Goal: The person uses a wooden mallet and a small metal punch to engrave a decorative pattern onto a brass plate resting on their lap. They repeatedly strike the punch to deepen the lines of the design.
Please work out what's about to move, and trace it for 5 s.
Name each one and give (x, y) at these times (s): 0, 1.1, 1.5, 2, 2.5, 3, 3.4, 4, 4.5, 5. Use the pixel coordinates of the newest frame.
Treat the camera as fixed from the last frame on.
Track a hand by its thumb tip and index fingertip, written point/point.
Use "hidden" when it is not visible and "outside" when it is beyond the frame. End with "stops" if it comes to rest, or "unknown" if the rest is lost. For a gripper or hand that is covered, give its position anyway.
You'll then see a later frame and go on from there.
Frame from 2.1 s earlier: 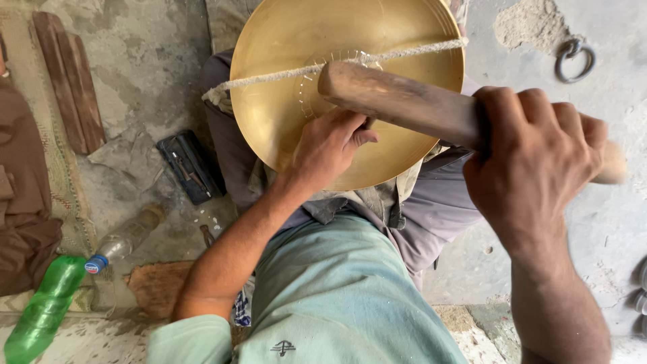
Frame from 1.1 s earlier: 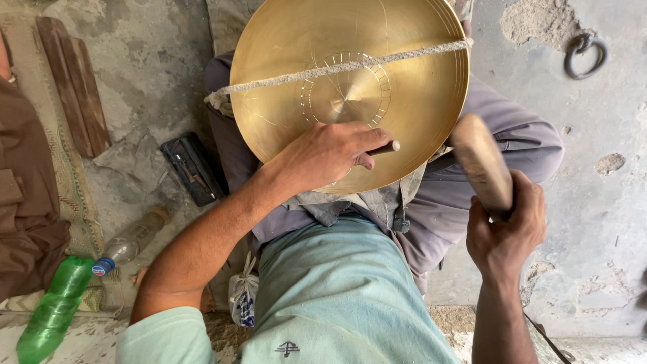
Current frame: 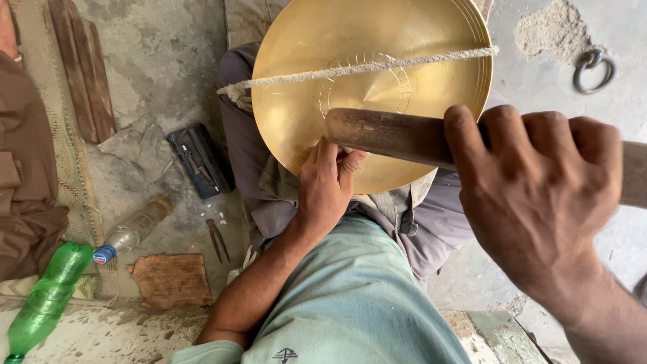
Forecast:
wooden mallet stick: (485, 147) (496, 150) (509, 167) (465, 216) (478, 204) (474, 191) (506, 186) (510, 190) (505, 201) (503, 197)
small metal punch: (342, 153) (348, 158) (389, 146) (405, 162) (411, 162) (392, 137) (359, 115) (247, 176) (239, 187) (255, 180)
left hand: (361, 155)/(347, 148) (367, 156)/(356, 141) (383, 161)/(395, 140) (391, 161)/(414, 157) (392, 159)/(410, 154) (388, 152)/(391, 134) (372, 118)/(343, 114) (257, 181)/(255, 172) (260, 196)/(253, 184) (275, 192)/(264, 180)
right hand: (475, 138)/(475, 126) (499, 129)/(488, 119) (524, 181)/(524, 152) (465, 230)/(483, 213) (484, 225)/(502, 203) (477, 214)/(496, 191) (475, 208)/(496, 197) (475, 204)/(496, 195) (472, 214)/(492, 203) (473, 212)/(491, 202)

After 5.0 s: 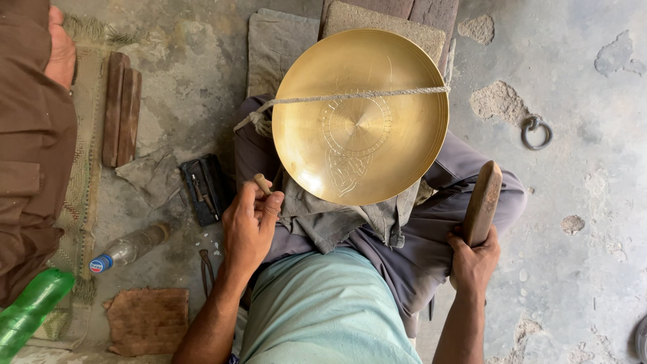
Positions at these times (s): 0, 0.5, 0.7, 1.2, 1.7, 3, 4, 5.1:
wooden mallet stick: (477, 220) (485, 214) (484, 197) (455, 157) (477, 158) (451, 214) (454, 215) (471, 208)
small metal punch: (263, 185) (352, 153) (351, 154) (352, 161) (370, 159) (379, 174) (381, 176) (321, 145)
left hand: (280, 194)/(270, 187) (364, 166)/(353, 148) (362, 164)/(351, 156) (362, 169)/(352, 154) (372, 174)/(369, 155) (376, 189)/(382, 171) (369, 184)/(380, 172) (338, 153)/(331, 141)
right hand: (453, 235)/(468, 226) (458, 228)/(474, 220) (457, 210)/(477, 203) (467, 159)/(458, 137) (464, 178)/(483, 148) (461, 228)/(458, 200) (464, 228)/(462, 199) (456, 217)/(475, 199)

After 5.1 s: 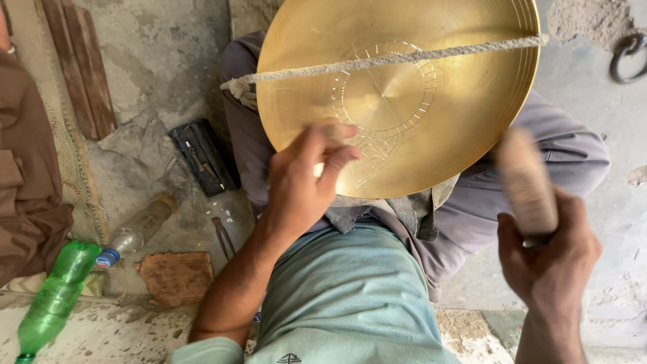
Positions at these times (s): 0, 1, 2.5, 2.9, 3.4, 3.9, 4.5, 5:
wooden mallet stick: (532, 200) (437, 165) (540, 219) (465, 186) (468, 178) (474, 166) (384, 180) (359, 170)
small metal punch: (332, 136) (339, 140) (402, 153) (356, 134) (370, 135) (376, 138) (345, 144) (345, 143)
left hand: (356, 147)/(346, 130) (362, 148)/(342, 133) (370, 150)/(404, 139) (363, 147)/(353, 126) (378, 153)/(368, 133) (373, 153)/(374, 136) (365, 151)/(343, 147) (364, 154)/(344, 144)
right hand: (509, 210)/(539, 190) (494, 147)/(463, 78) (487, 218)/(552, 180) (493, 163)/(502, 125) (547, 157)/(545, 104) (517, 138)/(522, 103) (498, 105)/(479, 79) (498, 104)/(482, 75)

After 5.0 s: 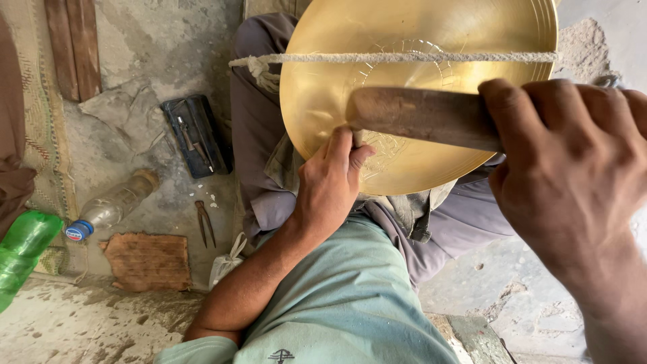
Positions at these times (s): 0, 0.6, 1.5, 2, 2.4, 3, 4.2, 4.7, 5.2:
wooden mallet stick: (500, 123) (498, 121) (512, 141) (473, 221) (378, 236) stops
small metal punch: (357, 136) (360, 136) (365, 139) (235, 131) (333, 208) (285, 130) (247, 103) (295, 121) (295, 148)
round brass plate: (416, 76) (416, 76) (416, 76) (416, 76) (472, 122) (399, 67) (405, 67) stops
knotted white rope: (408, 58) (408, 58) (408, 58) (408, 58) (304, 137) (371, 119) (398, 45) stops
left hand: (374, 149)/(355, 137) (375, 151)/(358, 136) (379, 154)/(363, 136) (261, 136)/(254, 127) (355, 177)/(345, 154) (321, 90)/(305, 94) (269, 104)/(258, 90) (315, 139)/(304, 119) (317, 160)/(305, 139)
right hand: (514, 114)/(507, 84) (515, 131)/(493, 93) (538, 145)/(510, 124) (447, 228)/(478, 215) (456, 207)/(487, 184) (466, 137)/(533, 111) (541, 156)/(572, 143) (431, 300)/(439, 290) outside

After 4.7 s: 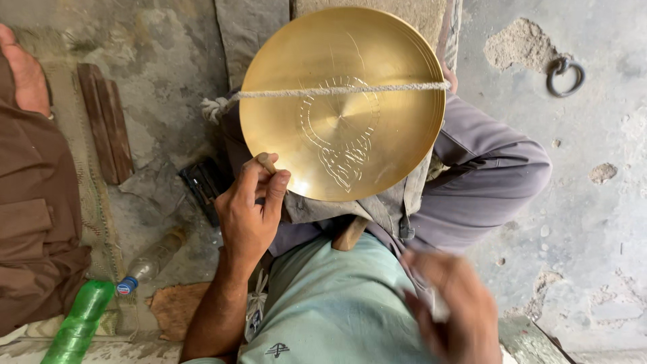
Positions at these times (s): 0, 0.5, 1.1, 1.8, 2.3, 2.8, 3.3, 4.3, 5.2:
wooden mallet stick: (352, 233) (352, 233) (352, 233) (388, 216) (418, 213) (520, 197) (428, 110) (394, 113) (474, 135)
small metal punch: (267, 164) (273, 183) (284, 184) (322, 158) (317, 161) (335, 157) (340, 156) (338, 171) (364, 154)
left hand: (284, 174)/(274, 160) (291, 189)/(280, 175) (305, 191)/(291, 177) (338, 169)/(325, 154) (338, 166)/(325, 160) (353, 163)/(338, 158) (357, 163)/(342, 152) (357, 166)/(342, 167) (368, 173)/(365, 149)
right hand: (410, 287)/(412, 277) outside (366, 195)/(363, 185) (404, 174)/(395, 169) (424, 201)/(425, 197) (486, 203)/(507, 194) (445, 124)/(453, 91) (423, 100)/(417, 102) (478, 156)/(496, 133)

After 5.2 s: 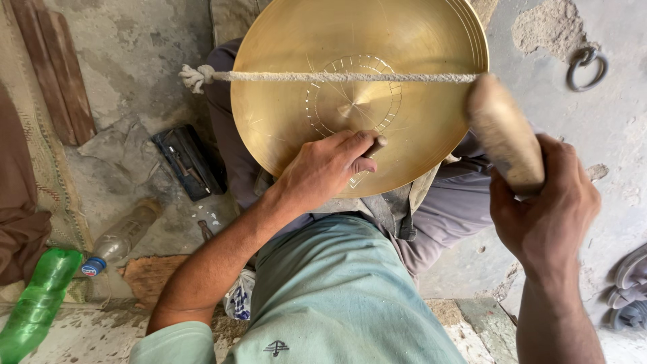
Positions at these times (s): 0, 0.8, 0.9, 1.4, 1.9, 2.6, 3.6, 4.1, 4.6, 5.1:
wooden mallet stick: (516, 152) (505, 167) (479, 192) (503, 195) (504, 203) (497, 210) (498, 139) (478, 118) (479, 103) (515, 120)
small metal punch: (374, 147) (383, 156) (379, 157) (278, 140) (263, 173) (258, 185) (339, 133) (339, 126) (342, 127) (341, 135)
left hand: (375, 169)/(377, 142) (371, 170)/(384, 150) (371, 171)/(386, 150) (310, 152)/(302, 141) (287, 186)/(274, 171) (282, 193)/(267, 179) (356, 139)/(345, 134) (356, 137)/(344, 133) (358, 138)/(348, 130) (358, 137)/(349, 130)
right hand: (502, 164)/(530, 142) (475, 194)/(487, 171) (476, 195)/(483, 171) (475, 201)/(497, 195) (479, 191)/(496, 189) (474, 199)/(493, 198) (488, 148)/(507, 89) (481, 125)/(475, 93) (483, 117)/(484, 83) (490, 110)/(486, 93)

